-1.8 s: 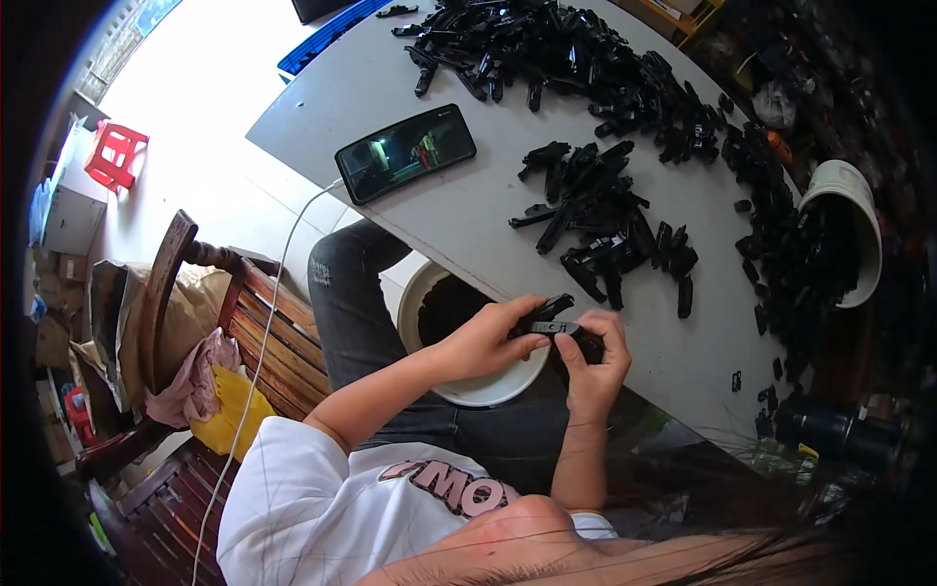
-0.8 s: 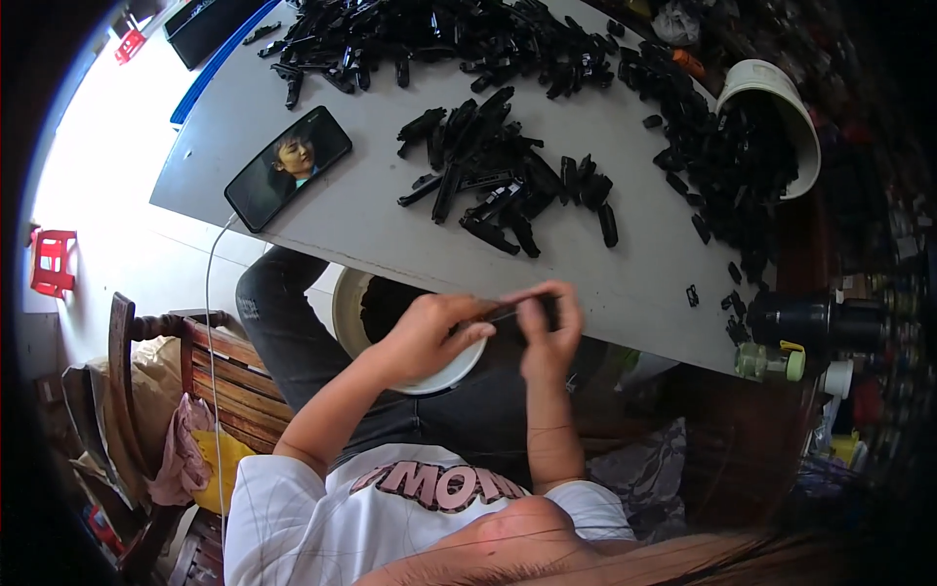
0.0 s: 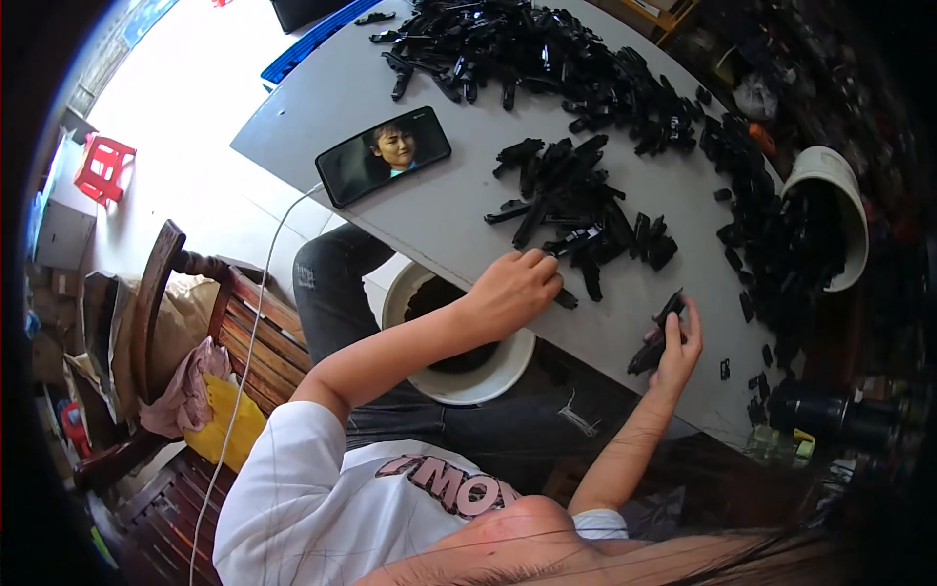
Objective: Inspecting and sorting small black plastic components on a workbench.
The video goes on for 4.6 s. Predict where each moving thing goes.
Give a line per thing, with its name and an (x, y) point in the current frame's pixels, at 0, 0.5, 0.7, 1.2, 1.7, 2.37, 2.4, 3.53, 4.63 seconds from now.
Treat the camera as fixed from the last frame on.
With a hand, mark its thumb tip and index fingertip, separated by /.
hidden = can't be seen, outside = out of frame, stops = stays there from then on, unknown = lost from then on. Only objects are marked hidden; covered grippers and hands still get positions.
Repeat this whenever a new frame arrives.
long black plastic part: (647, 355) (583, 389) (556, 372) (531, 382) hidden hidden hidden hidden hidden
long black plastic part: (561, 294) (541, 301) (535, 311) (524, 316) hidden hidden hidden hidden hidden
short black plastic cover: (671, 309) (594, 332) (555, 323) (533, 331) hidden hidden hidden hidden hidden
long black plastic part: (507, 214) (507, 214) (507, 214) (507, 214) (507, 214) (521, 259) (522, 259) (546, 311) hidden
short black plastic cover: hidden hidden hidden hidden hidden (667, 298) (668, 300) (553, 326) hidden
long black plastic part: hidden hidden hidden hidden (525, 221) (525, 221) (525, 221) (525, 221) (514, 269)
short black plastic cover: hidden hidden hidden hidden hidden (656, 255) (656, 255) (656, 255) (633, 309)
left hand: (538, 294)/(548, 282) (529, 316)/(540, 290) (528, 339)/(540, 298) (509, 338)/(526, 309) (467, 249)/(491, 231) (501, 250)/(520, 239) (500, 252)/(518, 240) (532, 334)/(548, 304) (507, 282)/(518, 256)
right hand: (669, 312)/(681, 295) (625, 336)/(599, 318) (592, 322)/(563, 308) (528, 333)/(550, 302) (573, 312)/(569, 304) (655, 285)/(670, 289) (657, 289)/(672, 293) (544, 329)/(565, 300) (639, 309)/(641, 295)

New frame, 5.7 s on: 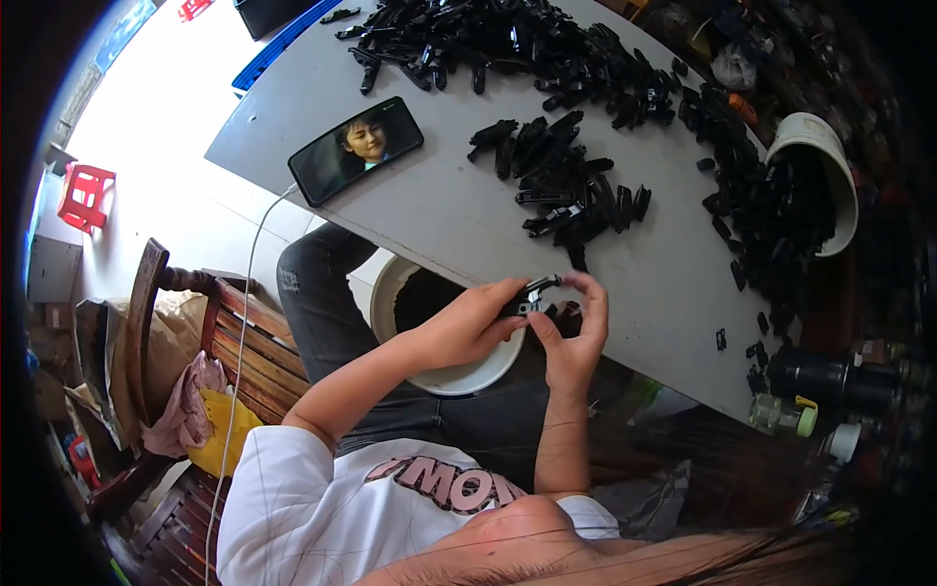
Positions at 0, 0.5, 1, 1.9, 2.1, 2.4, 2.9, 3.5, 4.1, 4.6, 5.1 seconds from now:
long black plastic part: hidden hidden (527, 191) (513, 266) (515, 274) (497, 322) (463, 337) hidden hidden hidden hidden
short black plastic cover: (641, 204) (641, 204) (644, 204) (531, 288) (531, 294) (522, 327) (492, 340) hidden hidden hidden hidden
long black plastic part: hidden hidden hidden (578, 256) (578, 256) (578, 256) (578, 256) (588, 262) (551, 260) (540, 305) hidden
short black plastic cover: hidden hidden hidden (625, 206) (625, 206) (625, 206) (625, 206) (635, 209) (604, 287) (554, 315) hidden
left hand: (521, 324)/(529, 284) (538, 221)/(544, 206) (519, 195)/(517, 186) (518, 302)/(513, 258) (513, 306)/(517, 267) (485, 343)/(502, 311) (454, 349)/(467, 324) (566, 257)/(574, 249) (540, 260)/(544, 249) (538, 327)/(551, 298) (527, 254)/(536, 231)
right hand: (536, 299)/(570, 282) (637, 265)/(641, 262) (640, 209)/(653, 200) (534, 293)/(534, 276) (525, 299)/(536, 293) (495, 337)/(509, 313) (468, 344)/(482, 323) (630, 205)/(642, 206) (613, 273)/(617, 261) (551, 313)/(570, 278) (611, 242)/(608, 220)

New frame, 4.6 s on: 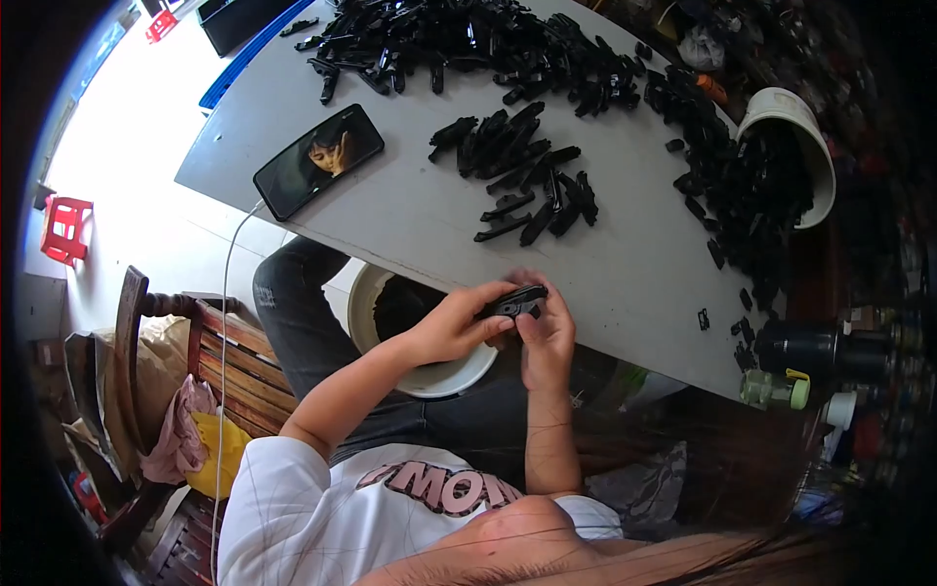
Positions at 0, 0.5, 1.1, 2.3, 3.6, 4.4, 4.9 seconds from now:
long black plastic part: (502, 229) (504, 220) (465, 232) hidden hidden hidden hidden
short black plastic cover: (565, 220) (560, 220) (567, 247) (602, 282) hidden hidden hidden
long black plastic part: (507, 207) (507, 207) (507, 207) (512, 197) (469, 196) (482, 204) (517, 252)
handful of black plastic covers: hidden hidden hidden hidden hidden (675, 184) (597, 189)
left hand: (510, 322)/(522, 292) (495, 250)/(503, 226) (462, 241)/(459, 216) (503, 228)/(510, 208) (436, 203)/(446, 198) (449, 208)/(456, 206) (507, 275)/(509, 251)
right hand: (521, 307)/(539, 270) (580, 230)/(576, 209) (577, 263)/(585, 242) (615, 250)/(615, 246) (649, 188)/(660, 178) (661, 178)/(679, 164) (548, 177)/(565, 157)

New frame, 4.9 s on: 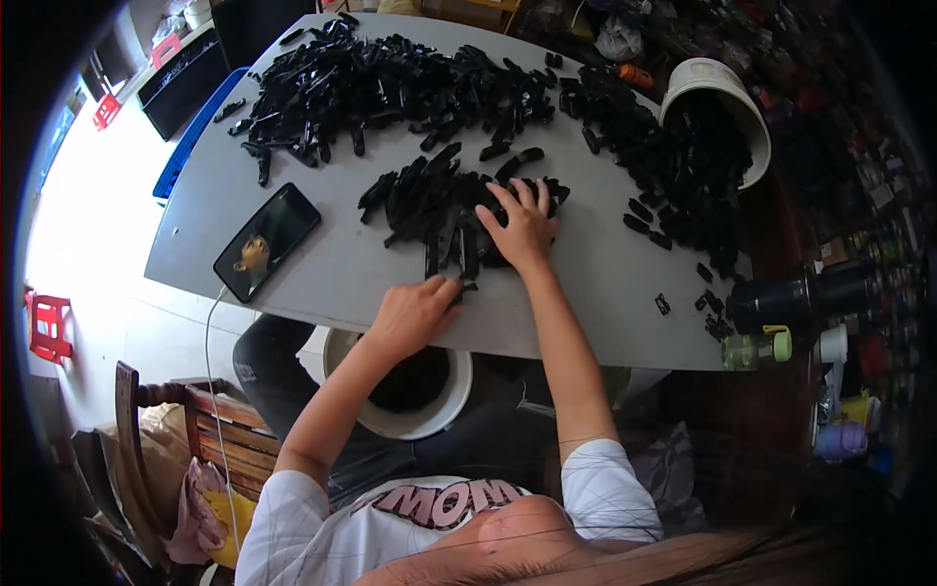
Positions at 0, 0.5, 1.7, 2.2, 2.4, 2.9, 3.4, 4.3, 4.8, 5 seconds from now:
long black plastic part: (458, 290) (410, 293) (535, 315) hidden hidden hidden hidden hidden hidden hidden
handful of black plastic covers: (524, 212) (491, 216) stops
long black plastic part: (432, 258) (432, 258) (432, 258) (416, 259) (406, 264) (454, 316) (513, 315) hidden hidden hidden
short black plastic cover: hidden hidden (528, 254) (538, 258) (555, 277) (460, 328) hidden hidden hidden hidden
long black plastic part: hidden hidden (398, 234) (398, 234) (398, 234) (398, 234) (398, 234) (414, 291) (416, 305) (426, 310)
short black plastic cover: hidden hidden hidden hidden hidden hidden hidden (505, 288) (450, 315) (446, 325)
left hand: (458, 312)/(455, 289) (410, 310)/(412, 285) (439, 301)/(431, 280) (391, 275)/(396, 258) (403, 288)/(395, 260) (453, 343)/(447, 309) (431, 289)/(427, 268) (405, 286)/(407, 280) (431, 321)/(425, 301) (440, 339)/(430, 311)
right hand: (480, 210)/(492, 187) (500, 292)/(495, 272) (529, 305)/(536, 290) (543, 273)/(549, 257) (559, 282)/(565, 265) (458, 337)/(470, 317) (527, 292)/(535, 285) (502, 298)/(505, 284) (448, 322)/(446, 317) (448, 326)/(457, 314)

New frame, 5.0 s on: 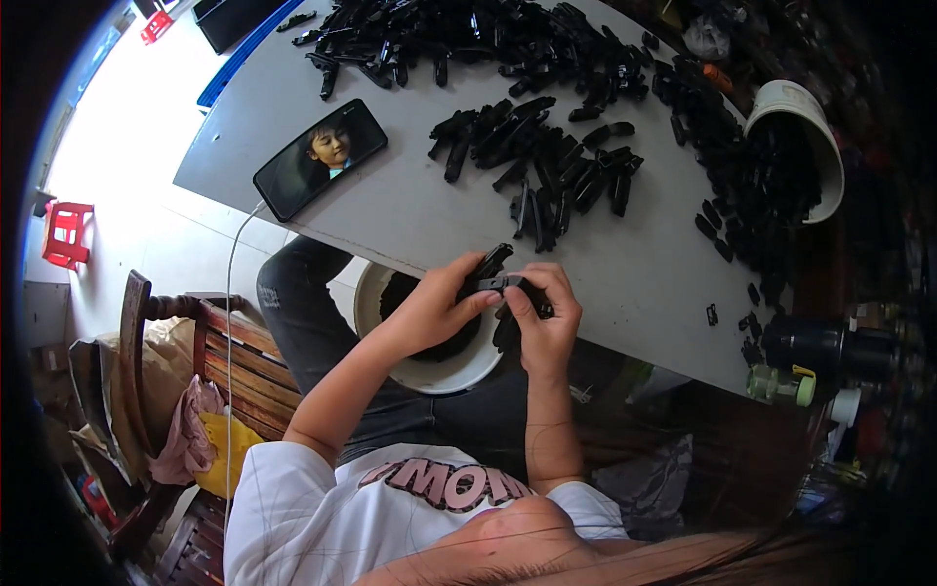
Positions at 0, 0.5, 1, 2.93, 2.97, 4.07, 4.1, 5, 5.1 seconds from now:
long black plastic part: (490, 265) (453, 319) hidden hidden hidden hidden hidden hidden hidden
short black plastic cover: (505, 284) (476, 319) hidden hidden hidden hidden hidden hidden hidden
left hand: (494, 298)/(488, 266) (449, 343)/(467, 301) (500, 214)/(524, 199) (467, 236)/(469, 206) (475, 245)/(473, 217) (494, 200)/(490, 177) (489, 189)/(483, 167) (452, 200)/(458, 184) (448, 205)/(455, 188)
right hand: (509, 286)/(519, 275) (455, 325)/(461, 305) (562, 207)/(577, 202) (596, 263)/(607, 245) (581, 271)/(593, 252) (583, 201)/(585, 196) (575, 189)/(577, 185) (527, 193)/(540, 173) (526, 198)/(535, 177)

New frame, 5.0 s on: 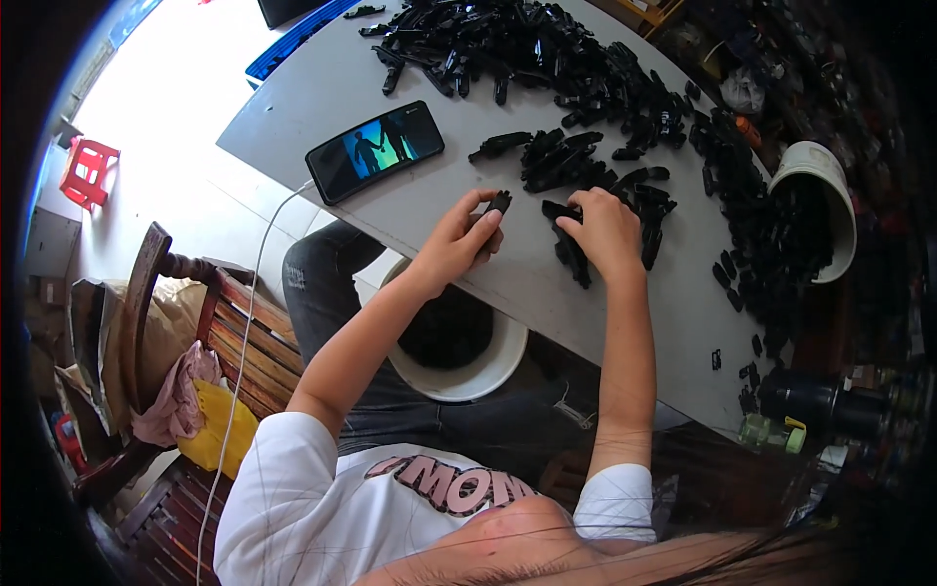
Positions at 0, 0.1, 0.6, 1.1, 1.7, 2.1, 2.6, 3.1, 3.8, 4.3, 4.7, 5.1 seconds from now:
long black plastic part: (496, 207) (492, 212) (501, 224) (520, 272) (444, 374) hidden hidden hidden hidden hidden hidden hidden
short black plastic cover: (561, 211) (555, 212) (568, 210) (528, 290) (465, 372) hidden hidden hidden hidden hidden hidden hidden
long black plastic part: (565, 256) (563, 262) (525, 326) hidden hidden hidden hidden (451, 332) (515, 303) (555, 319) (585, 299) (588, 315)
left hand: (498, 215)/(504, 201) (493, 219)/(499, 205) (504, 236)/(509, 224) (518, 304)/(521, 265) (445, 383)/(452, 366) (407, 331)/(409, 310) (423, 337)/(426, 324) (452, 321)/(461, 334) (515, 331)/(517, 293) (549, 337)/(557, 321) (582, 326)/(587, 293) (585, 336)/(597, 314)
right hand: (564, 220)/(578, 203) (562, 225)/(573, 206) (563, 227)/(571, 205) (520, 294)/(525, 271) (453, 375)/(458, 366) (443, 332)/(455, 317) (458, 380)/(463, 366) (466, 378)/(463, 355) (539, 325)/(535, 316) (571, 323)/(574, 299) (597, 317)/(617, 300) (618, 319)/(634, 276)

